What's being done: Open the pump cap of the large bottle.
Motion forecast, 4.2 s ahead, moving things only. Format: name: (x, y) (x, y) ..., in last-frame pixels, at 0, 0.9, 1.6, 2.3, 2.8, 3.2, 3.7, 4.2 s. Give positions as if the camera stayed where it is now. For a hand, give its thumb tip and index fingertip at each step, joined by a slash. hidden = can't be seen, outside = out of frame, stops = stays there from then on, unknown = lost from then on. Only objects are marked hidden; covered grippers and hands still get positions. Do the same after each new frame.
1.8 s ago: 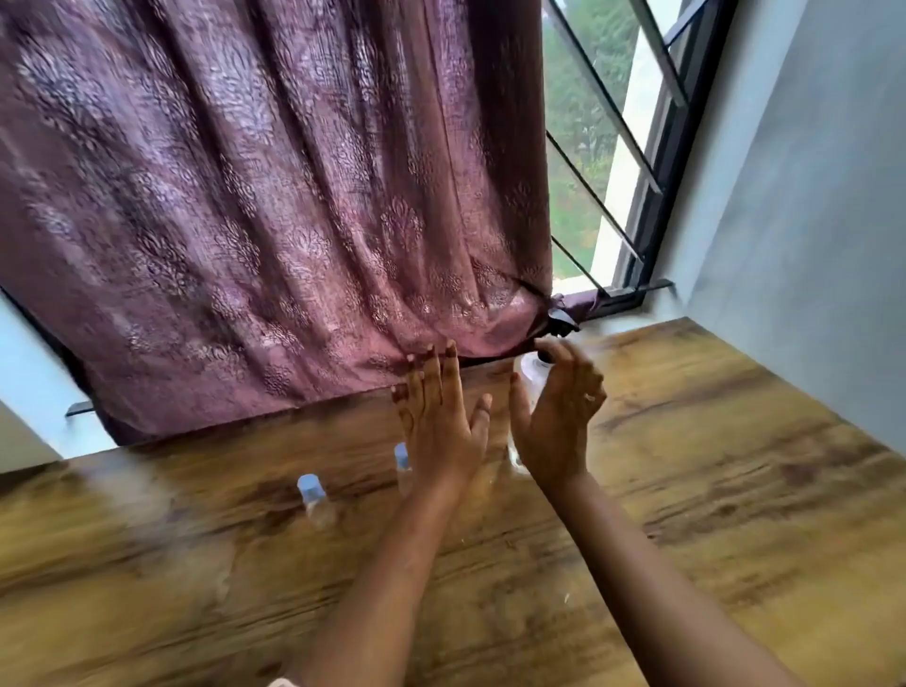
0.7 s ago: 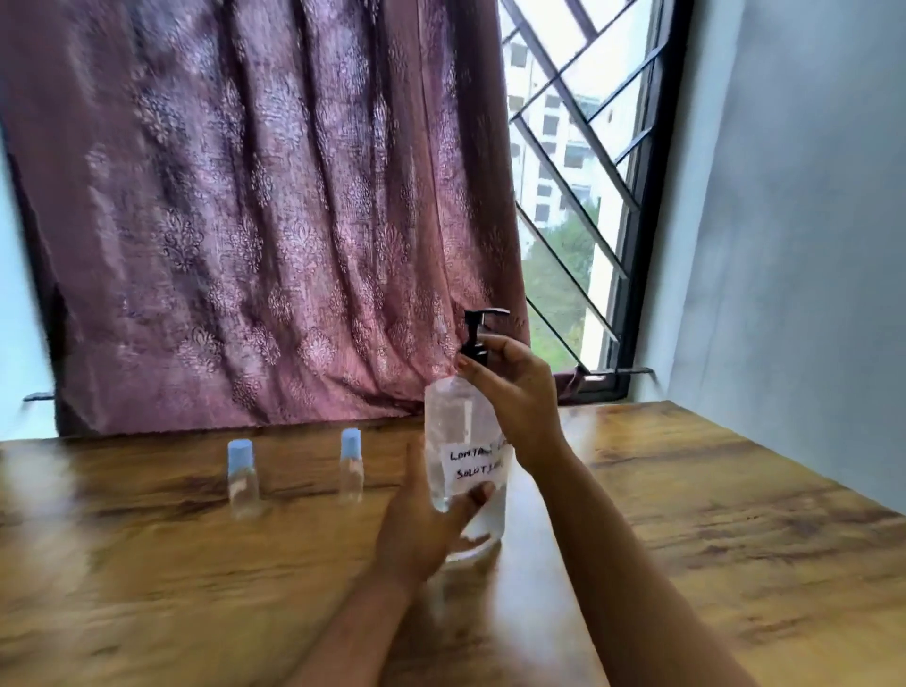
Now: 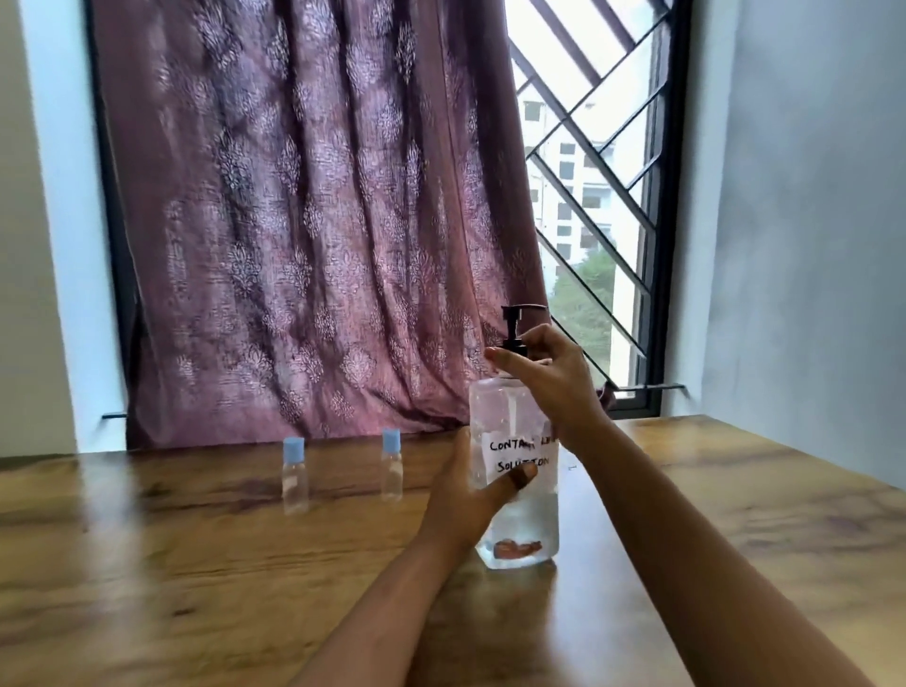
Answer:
right hand: (485, 354)/(512, 353) (507, 359)/(511, 355) (524, 351)/(502, 362) (501, 358)/(518, 356) (530, 345)/(510, 353) (538, 340)/(508, 355) (500, 350)/(503, 338) (498, 352)/(505, 344)

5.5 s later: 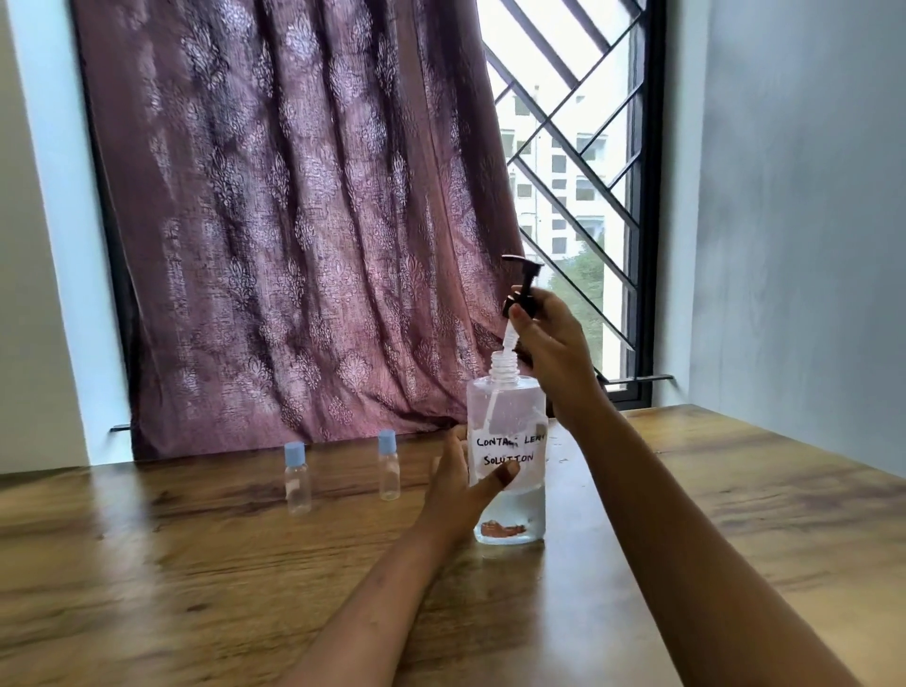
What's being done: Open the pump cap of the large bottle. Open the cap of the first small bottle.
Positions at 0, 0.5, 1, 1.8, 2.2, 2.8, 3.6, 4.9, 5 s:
black pump cap with tube: (524, 293) (565, 169) (560, 146) (579, 461) (580, 498) (607, 494) stops
small clear bottle: (389, 477) (389, 477) (389, 477) (389, 477) (389, 477) (389, 477) (382, 487) (399, 524) (400, 523)
small light blue cap: (386, 442) (386, 442) (386, 442) (386, 442) (386, 442) (386, 442) (382, 453) (396, 482) (396, 483)
left hand: (516, 462)/(481, 431) (517, 469)/(472, 427) (492, 457)/(449, 419) (465, 448)/(446, 422) (432, 455)/(416, 424) (304, 488)/(308, 480) (360, 484)/(356, 469) (395, 520)/(408, 504) (393, 520)/(407, 503)
right hand: (513, 312)/(512, 296) (546, 191)/(550, 169) (537, 180)/(559, 127) (562, 471)/(587, 456) (574, 471)/(607, 470) (369, 417)/(361, 404) (363, 492)/(378, 479) (394, 479)/(379, 465) (399, 482)/(378, 471)

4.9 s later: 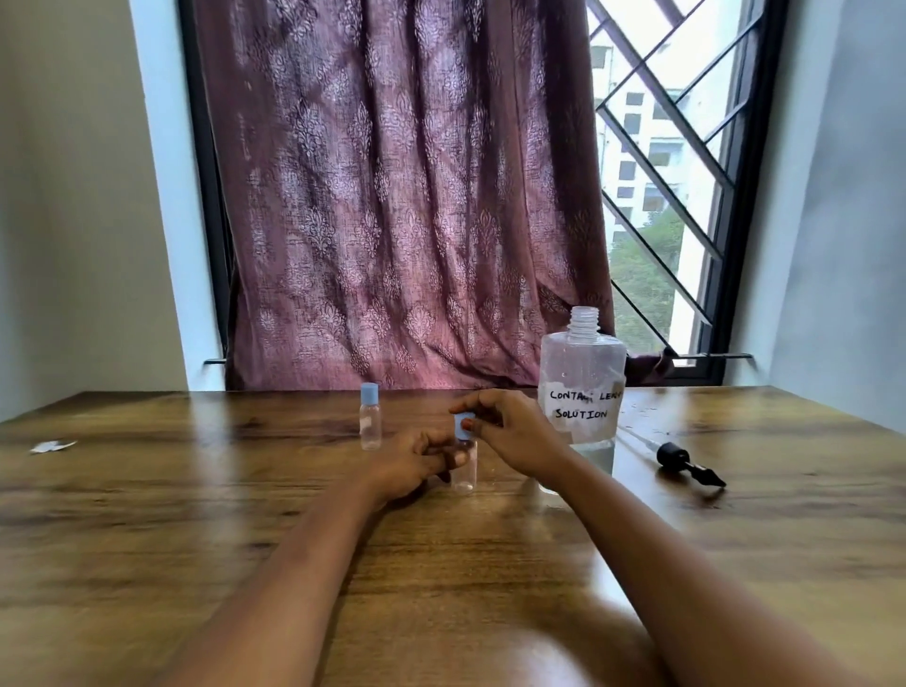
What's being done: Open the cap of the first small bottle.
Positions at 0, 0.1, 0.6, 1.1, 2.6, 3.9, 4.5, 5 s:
small light blue cap: (464, 426) (465, 427) (472, 424) (473, 422) (474, 420) (478, 421) (485, 393) (489, 389)
left hand: (463, 461)/(475, 448) (461, 461)/(473, 447) (472, 461)/(485, 451) (471, 462)/(482, 455) (471, 463)/(486, 461) (470, 463)/(484, 465) (475, 464)/(488, 458) (480, 465)/(479, 435)
right hand: (466, 422)/(452, 408) (471, 425)/(452, 412) (464, 427)/(456, 413) (454, 428)/(460, 415) (462, 422)/(452, 399) (465, 422)/(451, 413) (467, 395)/(457, 386) (470, 385)/(480, 378)

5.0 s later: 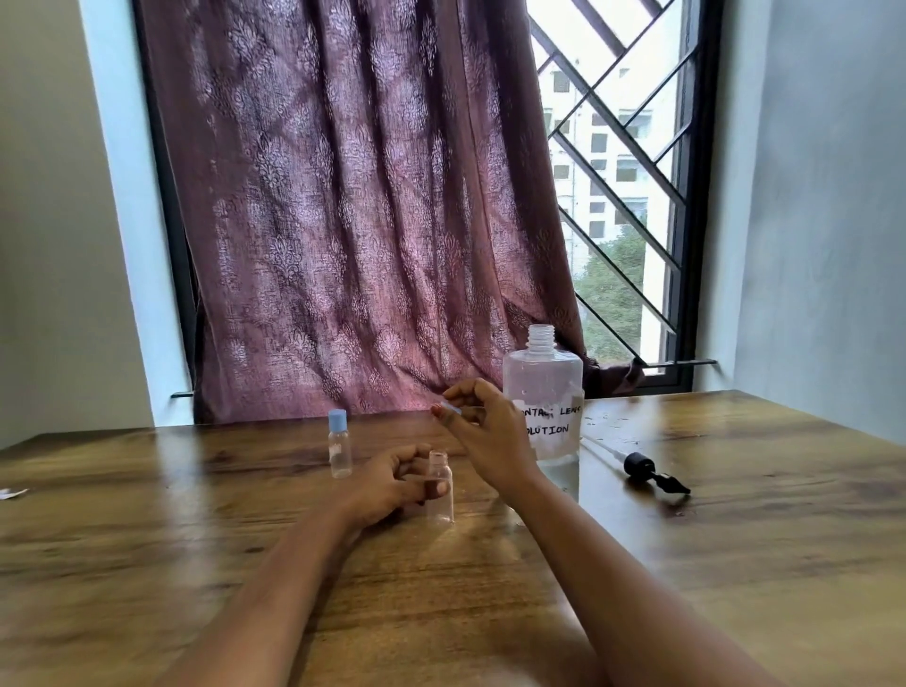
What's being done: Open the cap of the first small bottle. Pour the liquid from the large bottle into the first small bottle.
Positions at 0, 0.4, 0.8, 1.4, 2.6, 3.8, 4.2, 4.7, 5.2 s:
large clear labeled bottle: (544, 425) (544, 425) (544, 425) (544, 425) (544, 425) (539, 436) (532, 442) stops
small clear bottle: (440, 492) (440, 492) (440, 492) (440, 492) (440, 484) (435, 480) (430, 478) stops
small light blue cap: (452, 411) (433, 426) (427, 420) (403, 470) (408, 479) stops
left hand: (447, 487)/(447, 456) (445, 442)/(434, 415) (433, 432)/(430, 413) (416, 479)/(414, 453) (459, 500)/(453, 469) (453, 489)/(447, 458) (447, 485)/(440, 464) (445, 483)/(438, 455) (445, 480)/(431, 426)
right hand: (432, 407)/(443, 400) (423, 416)/(434, 403) (429, 403)/(435, 411) (418, 499)/(420, 443) (519, 341)/(573, 315) (469, 440)/(471, 375) (462, 460)/(449, 395) (477, 463)/(446, 404) (482, 463)/(443, 408)

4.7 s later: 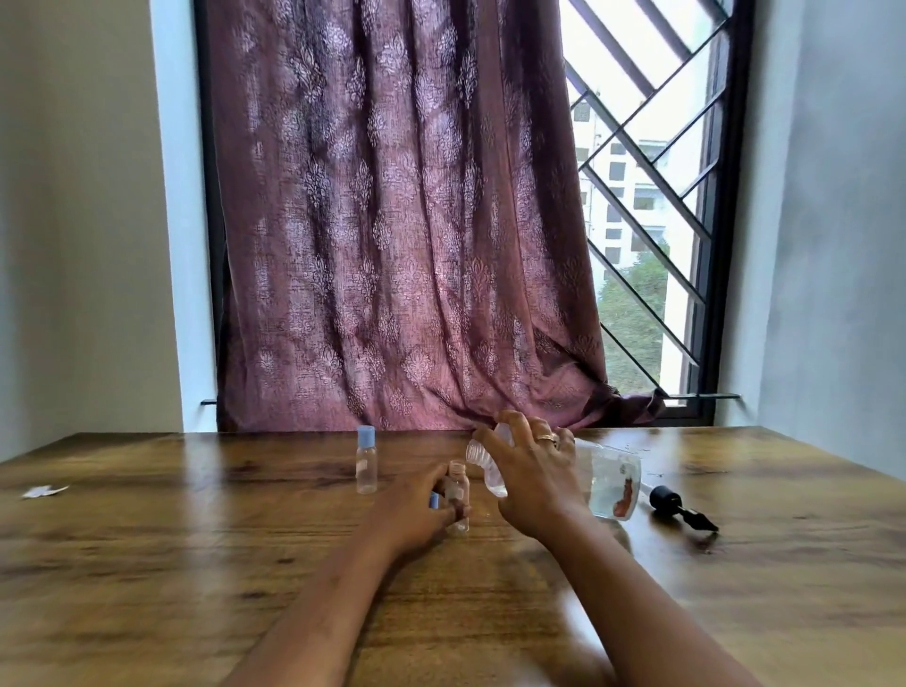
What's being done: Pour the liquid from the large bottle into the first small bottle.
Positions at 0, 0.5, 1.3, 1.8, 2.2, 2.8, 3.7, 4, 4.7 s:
large clear labeled bottle: (561, 475) (559, 472) (558, 472) (559, 469) (561, 468) (560, 467) (563, 458) stops
left hand: (473, 506)/(466, 476) (473, 502)/(460, 447) (471, 503)/(466, 471) (472, 504)/(464, 471) (471, 504)/(462, 471) (473, 503)/(457, 461) (471, 502)/(455, 459) (472, 501)/(462, 463) (472, 503)/(465, 471)

